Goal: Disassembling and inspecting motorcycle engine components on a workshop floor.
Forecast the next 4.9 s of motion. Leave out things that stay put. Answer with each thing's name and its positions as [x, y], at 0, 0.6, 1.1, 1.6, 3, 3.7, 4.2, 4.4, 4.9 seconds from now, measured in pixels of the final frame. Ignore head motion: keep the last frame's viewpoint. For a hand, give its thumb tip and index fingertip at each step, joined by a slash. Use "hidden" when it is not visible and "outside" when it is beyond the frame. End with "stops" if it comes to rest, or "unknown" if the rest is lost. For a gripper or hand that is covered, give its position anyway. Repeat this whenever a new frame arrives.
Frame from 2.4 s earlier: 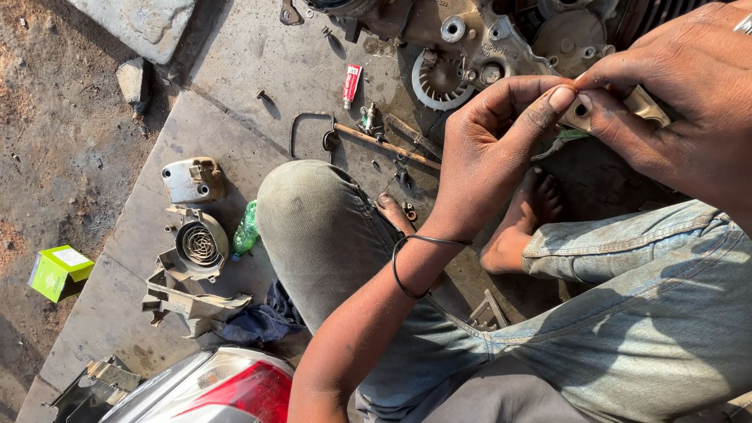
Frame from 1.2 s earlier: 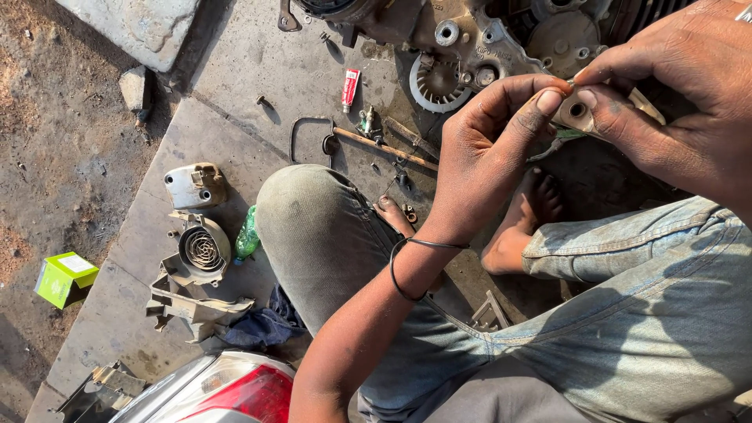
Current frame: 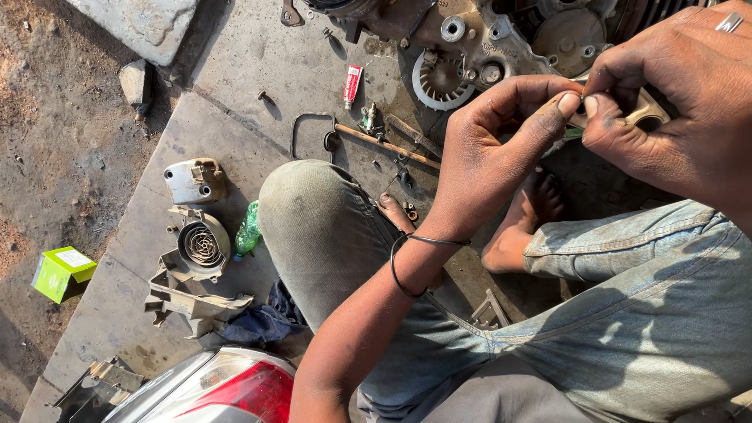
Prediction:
left hand: [563, 108]/[572, 101] [555, 109]/[557, 113] [560, 105]/[560, 97] [556, 106]/[557, 100] [478, 83]/[497, 41] [472, 81]/[497, 105] [613, 185]/[643, 152] [614, 183]/[634, 170] [370, 86]/outside
right hand: [591, 108]/[596, 81] [582, 109]/[595, 80] [576, 101]/[587, 83] [581, 108]/[590, 86] [660, 56]/[625, 29] [615, 129]/[621, 116] [669, 64]/[629, 25] [660, 73]/[634, 21] [483, 224]/[447, 134]

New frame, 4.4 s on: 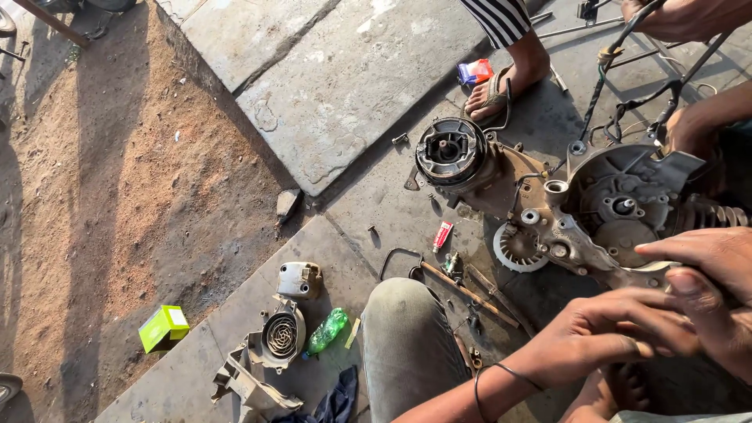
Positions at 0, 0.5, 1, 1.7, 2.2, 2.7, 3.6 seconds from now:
left hand: [640, 348]/[654, 341] [478, 239]/[515, 200] [434, 230]/[480, 181] [511, 260]/[546, 229] [500, 235]/[541, 213] [592, 291]/[629, 254] [570, 306]/[595, 282]
right hand: [662, 278]/[647, 246] [535, 350]/[516, 282] [593, 318]/[582, 250] [492, 365]/[471, 309] [514, 370]/[528, 307] [605, 310]/[606, 237] [727, 298]/[735, 235]

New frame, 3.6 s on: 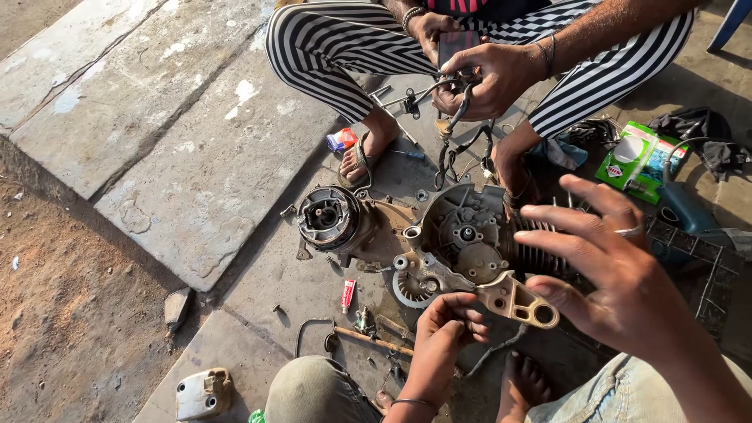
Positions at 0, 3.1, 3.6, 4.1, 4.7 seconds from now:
right hand: [527, 295]/[522, 245] [484, 372]/[455, 346] [480, 399]/[457, 345] [483, 394]/[456, 339] [482, 394]/[458, 338]

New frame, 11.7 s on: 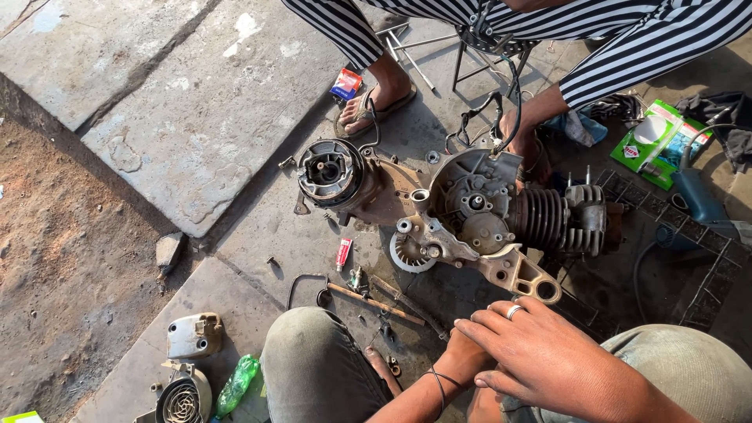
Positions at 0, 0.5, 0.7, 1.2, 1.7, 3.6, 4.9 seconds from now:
right hand: [483, 383]/[467, 324] [483, 382]/[464, 326] [476, 381]/[461, 326] [479, 380]/[463, 325] [477, 382]/[461, 325] [467, 355]/[451, 303] [480, 407]/[454, 340]

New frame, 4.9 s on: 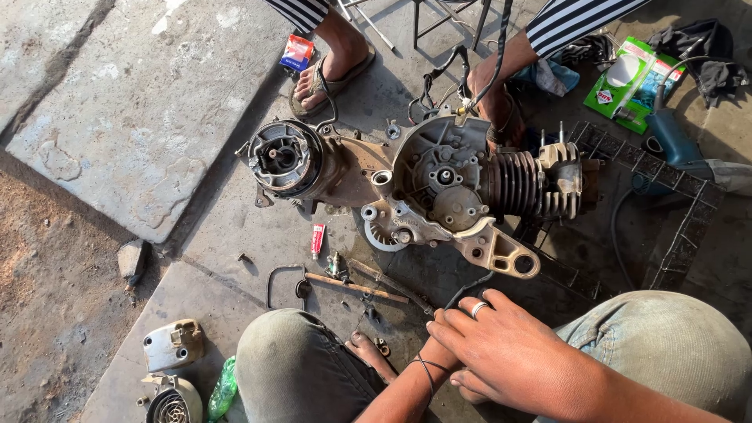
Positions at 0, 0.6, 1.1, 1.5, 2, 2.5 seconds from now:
scooter engine assembly: [407, 187] [407, 187] [420, 178] [420, 179] [422, 181] [410, 184]
left hand: [493, 340]/[494, 312] [475, 347]/[476, 332] [499, 338]/[504, 320] [500, 335]/[512, 317] [502, 334]/[514, 314] [505, 329]/[509, 312]
right hand: [464, 389]/[433, 324] [468, 269]/[459, 236] [459, 219]/[477, 171] [458, 216]/[472, 178] [461, 216]/[475, 178] [451, 214]/[469, 162]

